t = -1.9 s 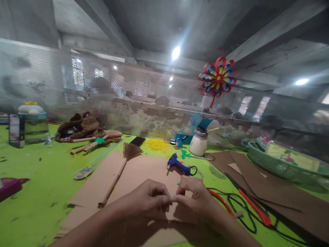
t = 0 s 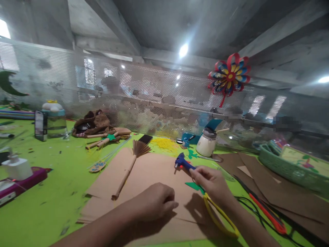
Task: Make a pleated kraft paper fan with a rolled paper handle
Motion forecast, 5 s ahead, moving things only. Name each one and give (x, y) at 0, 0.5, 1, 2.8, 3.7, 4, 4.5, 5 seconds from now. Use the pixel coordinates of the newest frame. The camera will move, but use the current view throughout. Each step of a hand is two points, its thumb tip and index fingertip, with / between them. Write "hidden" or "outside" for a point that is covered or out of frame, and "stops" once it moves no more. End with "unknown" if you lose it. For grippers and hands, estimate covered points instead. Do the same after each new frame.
yellow string: hidden hidden (167, 140) (181, 163) (188, 171) (214, 146) (204, 168) (204, 173)
left hand: (177, 207)/(169, 213) (173, 217)/(175, 217) (178, 217)/(175, 214) (173, 186)/(176, 182) (171, 173)/(172, 171) (180, 206)/(190, 190) (173, 236)/(193, 233) (167, 184)/(180, 169)

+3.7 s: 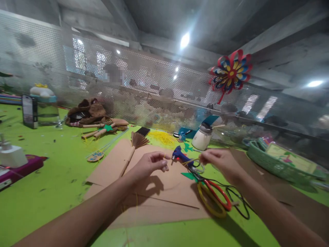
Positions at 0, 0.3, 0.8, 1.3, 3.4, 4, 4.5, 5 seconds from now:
yellow string: (186, 163) (209, 141) (200, 160) (200, 164) hidden hidden hidden hidden
large kraft paper sheet: hidden hidden hidden hidden hidden hidden (279, 201) (272, 193)
stack of dark brown paper sheets: (280, 192) (280, 192) (280, 192) (280, 192) (280, 192) (297, 181) (289, 179) (286, 181)
left hand: (171, 164)/(171, 162) (179, 192)/(187, 179) (171, 217)/(189, 214) (167, 174)/(179, 160) (179, 190)/(178, 199) (179, 189)/(177, 200) (177, 190)/(178, 198) (176, 191)/(178, 197)
right hand: (201, 154)/(201, 161) (224, 122)/(222, 123) (196, 135)/(195, 134) (198, 146)/(202, 152) (289, 193)/(289, 189) (314, 231)/(304, 228) (303, 203)/(308, 205) (303, 206)/(308, 209)

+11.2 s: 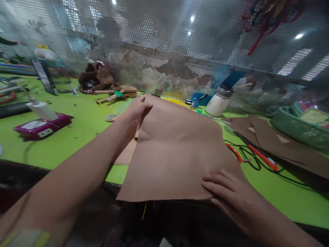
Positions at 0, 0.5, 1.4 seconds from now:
large kraft paper sheet: (177, 148) (179, 146) (182, 135)
left hand: (152, 106)/(153, 97) (151, 107)/(148, 96) (142, 161)/(146, 161)
right hand: (215, 197)/(201, 188) (217, 185)/(200, 188) unknown

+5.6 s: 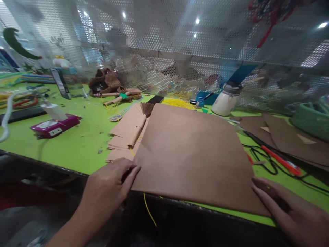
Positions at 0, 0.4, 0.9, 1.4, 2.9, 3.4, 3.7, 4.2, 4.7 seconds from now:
right hand: (258, 195)/(252, 182) (258, 189)/(251, 182) (259, 188)/(250, 179) (257, 185)/(248, 178) (258, 193)/(252, 184) (258, 189)/(253, 182) (252, 189)/(238, 181) (247, 192)/(237, 177) (199, 226)/(194, 191)

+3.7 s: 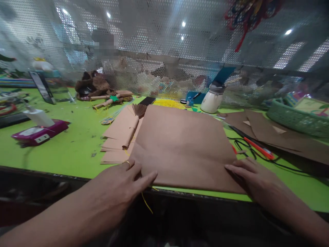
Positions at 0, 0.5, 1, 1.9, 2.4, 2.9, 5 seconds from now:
left hand: (126, 192)/(155, 175) (129, 199)/(156, 175) (134, 197)/(156, 177) (160, 209)/(163, 187) (157, 211)/(162, 186) (154, 208)/(166, 187) (133, 205)/(135, 181)
right hand: (236, 174)/(225, 170) (231, 177)/(224, 166) (193, 212)/(186, 182) (165, 218)/(161, 186) (202, 214)/(190, 189) (254, 221)/(249, 191) (215, 216)/(205, 193)

